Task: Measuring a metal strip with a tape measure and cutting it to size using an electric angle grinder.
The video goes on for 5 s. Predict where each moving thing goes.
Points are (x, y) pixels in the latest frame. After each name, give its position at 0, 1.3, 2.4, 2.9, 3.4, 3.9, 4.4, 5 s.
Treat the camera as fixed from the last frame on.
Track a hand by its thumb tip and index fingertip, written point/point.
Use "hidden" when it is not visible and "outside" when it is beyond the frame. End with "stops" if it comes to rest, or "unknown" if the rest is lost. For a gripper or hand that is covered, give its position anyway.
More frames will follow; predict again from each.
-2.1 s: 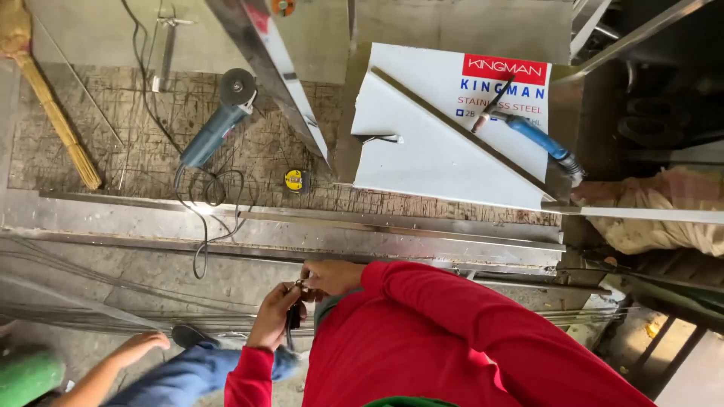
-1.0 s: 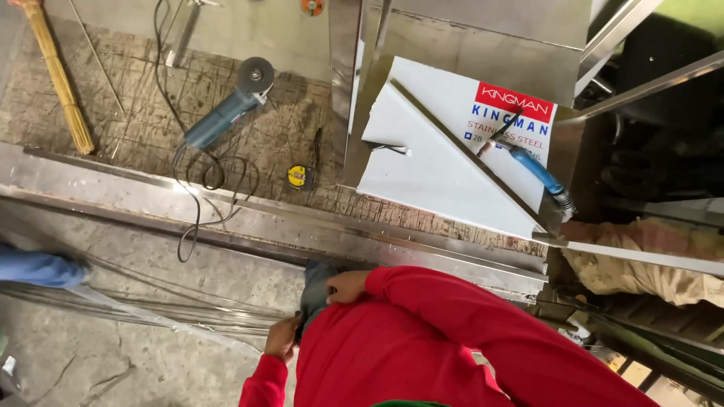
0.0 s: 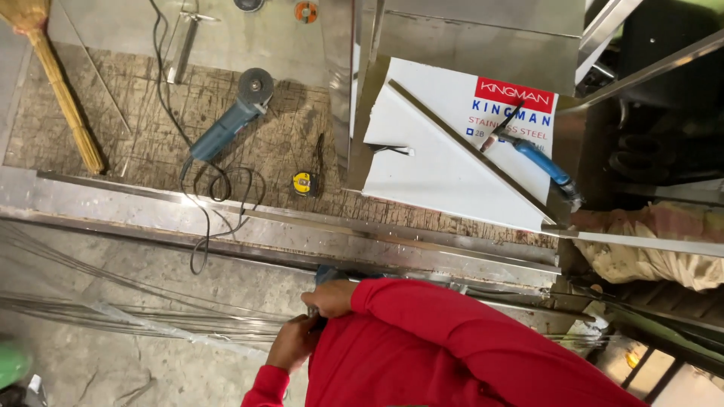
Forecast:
yellow tape measure: (303, 182) (309, 179) (334, 222) (349, 226) (348, 224) (339, 222) stops
long metal strip: (296, 220) (296, 220) (296, 220) (296, 220) (305, 224) (311, 220) (323, 218) (316, 219)
left hand: (321, 329)/(323, 324) (312, 196)/(326, 184) (342, 225)/(338, 222) (358, 229)/(353, 228) (359, 227)/(352, 227) (351, 225)/(344, 223) stops
right hand: (321, 309)/(314, 304) (337, 258)/(345, 257) (563, 270)/(562, 273) (517, 259)/(533, 260) (496, 257)/(502, 245) (486, 253)/(485, 249) (487, 252)/(493, 241) (492, 249)/(493, 240)

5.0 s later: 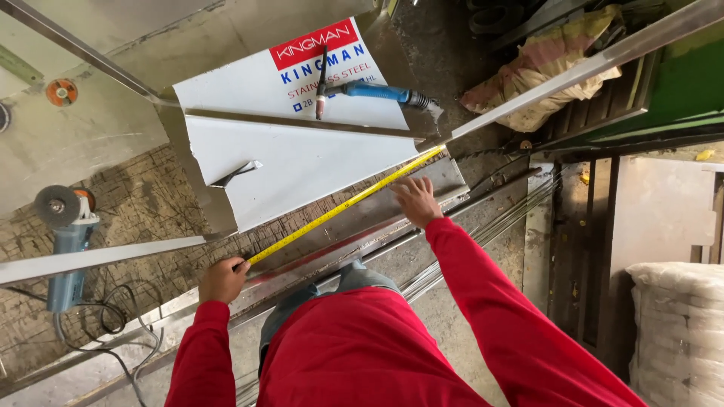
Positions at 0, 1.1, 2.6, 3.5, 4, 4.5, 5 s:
yellow tape measure: (238, 268) (241, 272) (254, 263) (248, 261) (220, 273) hidden hidden
blue angle grinder: (68, 249) (68, 249) (68, 249) (68, 249) (68, 249) (68, 249) (84, 246)
long metal strip: (215, 287) (224, 286) (202, 291) (199, 291) (200, 292) (200, 292) (164, 313)
left hand: (249, 264)/(246, 264) (253, 268)/(250, 267) (262, 260)/(259, 261) (262, 261)/(260, 262) (235, 277)/(231, 272) (159, 301)/(157, 297) (106, 320)/(103, 318)
right hand: (395, 196)/(390, 188) (386, 215)/(388, 207) (377, 216)/(365, 205) (374, 215)/(369, 206) (335, 243)/(340, 224) (88, 296)/(117, 270) (34, 269)/(83, 251)

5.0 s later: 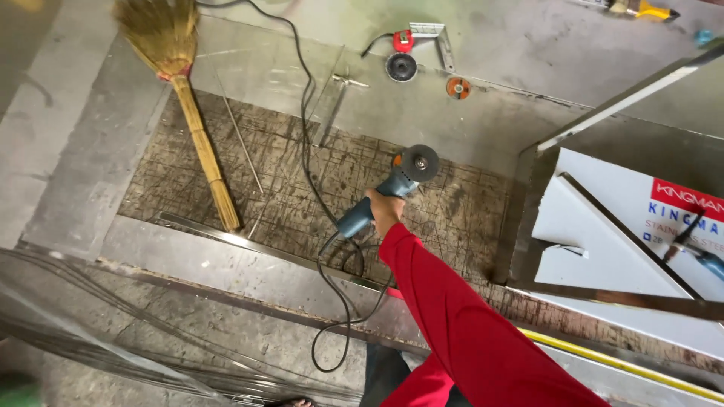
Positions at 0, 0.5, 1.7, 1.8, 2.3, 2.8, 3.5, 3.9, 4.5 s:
blue angle grinder: (388, 194) (468, 317) outside outside outside outside outside stops
long metal strip: (390, 291) (404, 292) (458, 315) (460, 314) (460, 310) (456, 309) stops
left hand: (364, 263)/(362, 259) (432, 295)/(434, 293) (472, 313)/(470, 315) (474, 311)/(471, 313) (472, 310)/(470, 310) (465, 311)/(463, 315) stops
right hand: (366, 188)/(388, 199) (476, 303)/(481, 277) outside outside outside outside outside stops

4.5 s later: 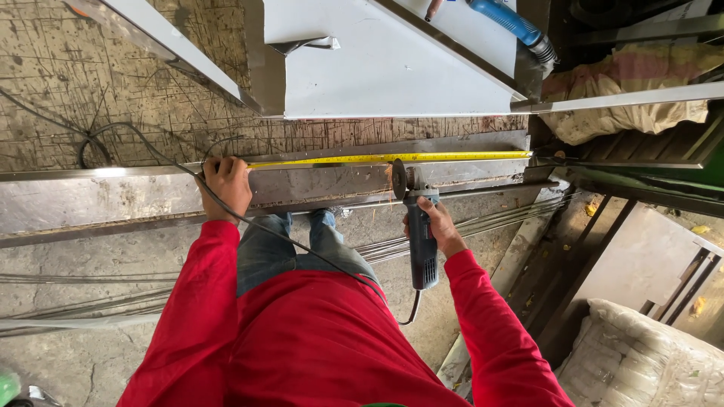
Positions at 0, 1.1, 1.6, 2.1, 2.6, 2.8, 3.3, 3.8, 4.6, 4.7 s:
yellow tape measure: (227, 164) (263, 176) (181, 241) (329, 150) (342, 66) stops
blue angle grinder: (421, 224) (454, 237) (462, 230) (439, 229) (432, 234) (431, 234) (422, 229) (421, 227) (420, 219) (421, 218)
long metal strip: (197, 168) (199, 167) (199, 167) (199, 167) (229, 165) (236, 164) (241, 170) (239, 169) stops
left hand: (243, 167)/(241, 171) (273, 177)/(269, 177) (195, 254)/(190, 238) (333, 154)/(332, 145) (354, 165)/(355, 159) (357, 164)/(359, 163) (364, 172)/(369, 162) stops
right hand: (416, 197)/(414, 205) (471, 227)/(441, 224) (478, 224)/(451, 216) (443, 216)/(428, 214) (432, 211)/(428, 210) (426, 208)/(426, 210) (415, 203)/(415, 207) (416, 202)/(416, 207) (406, 191)/(410, 198) (410, 192)/(413, 197)

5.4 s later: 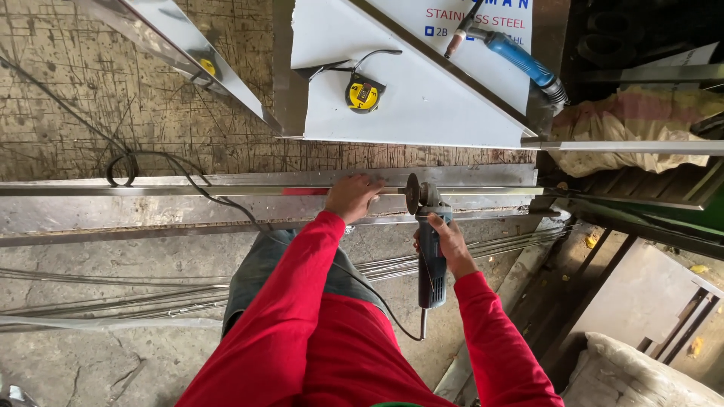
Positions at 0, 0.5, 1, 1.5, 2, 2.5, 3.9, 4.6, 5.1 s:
blue angle grinder: (430, 241) (432, 262) (450, 256) (441, 258) (432, 253) (431, 249) (428, 245) (429, 255) (426, 252)
right hand: (424, 213)/(424, 221) (423, 236)/(424, 237) (457, 232)/(440, 245) (438, 233)/(432, 242) (425, 230)/(426, 235) (425, 226)/(424, 229) (420, 221)/(422, 225) (424, 229)/(421, 236) (423, 228)/(420, 234)

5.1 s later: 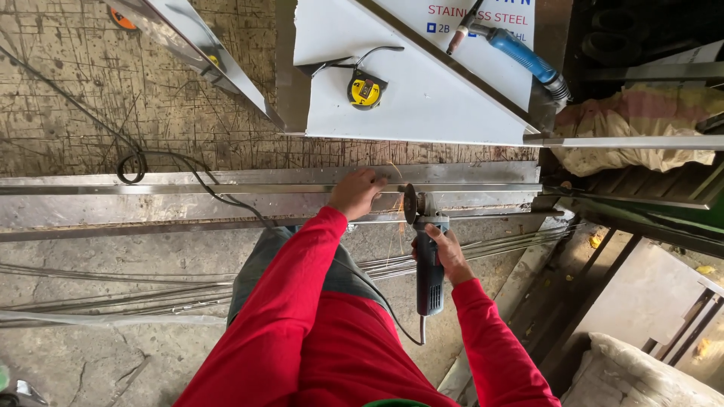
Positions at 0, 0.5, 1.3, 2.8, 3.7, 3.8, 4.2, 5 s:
blue angle grinder: (428, 249) (429, 240) (432, 249) (428, 243) (422, 199) (379, 205) (205, 227) (158, 65)
long metal strip: (251, 189) (249, 189) (249, 189) (247, 189) (177, 169) stops
short metal strip piece: hidden hidden hidden (484, 184) (484, 184) (484, 184) (465, 186) (376, 172)
left hand: (379, 194)/(382, 187) (380, 194)/(383, 185) (382, 193)/(380, 188) (377, 192)/(381, 185) (408, 246)/(401, 215) (366, 240)/(360, 210) (209, 267)/(192, 235) (158, 104)/(136, 85)
right hand: (425, 225)/(423, 231) (433, 215)/(432, 218) (428, 223)/(420, 235) (426, 220)/(422, 224) (443, 224)/(421, 209) (433, 216)/(446, 186) (454, 188)/(457, 180) (378, 148)/(391, 133)

